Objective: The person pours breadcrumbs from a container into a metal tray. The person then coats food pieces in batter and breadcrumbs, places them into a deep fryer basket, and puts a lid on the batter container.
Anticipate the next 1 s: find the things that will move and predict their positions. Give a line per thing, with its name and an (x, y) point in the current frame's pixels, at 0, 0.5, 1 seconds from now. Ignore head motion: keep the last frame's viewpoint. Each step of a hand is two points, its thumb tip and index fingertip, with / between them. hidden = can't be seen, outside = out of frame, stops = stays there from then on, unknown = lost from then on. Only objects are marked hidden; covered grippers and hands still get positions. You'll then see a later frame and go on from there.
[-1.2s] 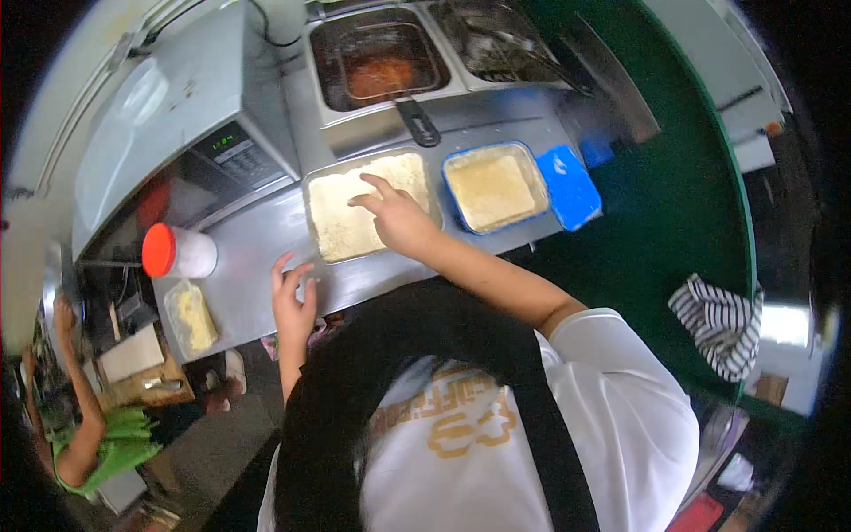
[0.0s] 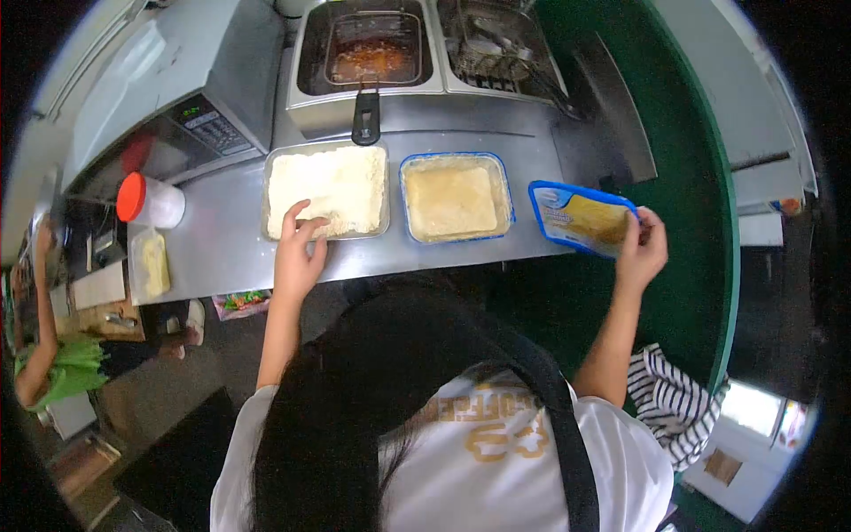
blue plastic ice cream tub lid: (584, 219) (460, 189) (456, 193)
left hand: (321, 238)/(325, 222) (345, 271)/(342, 248) (342, 274)/(338, 253)
right hand: (630, 214)/(637, 210) (504, 152)/(507, 148) (498, 159)/(498, 155)

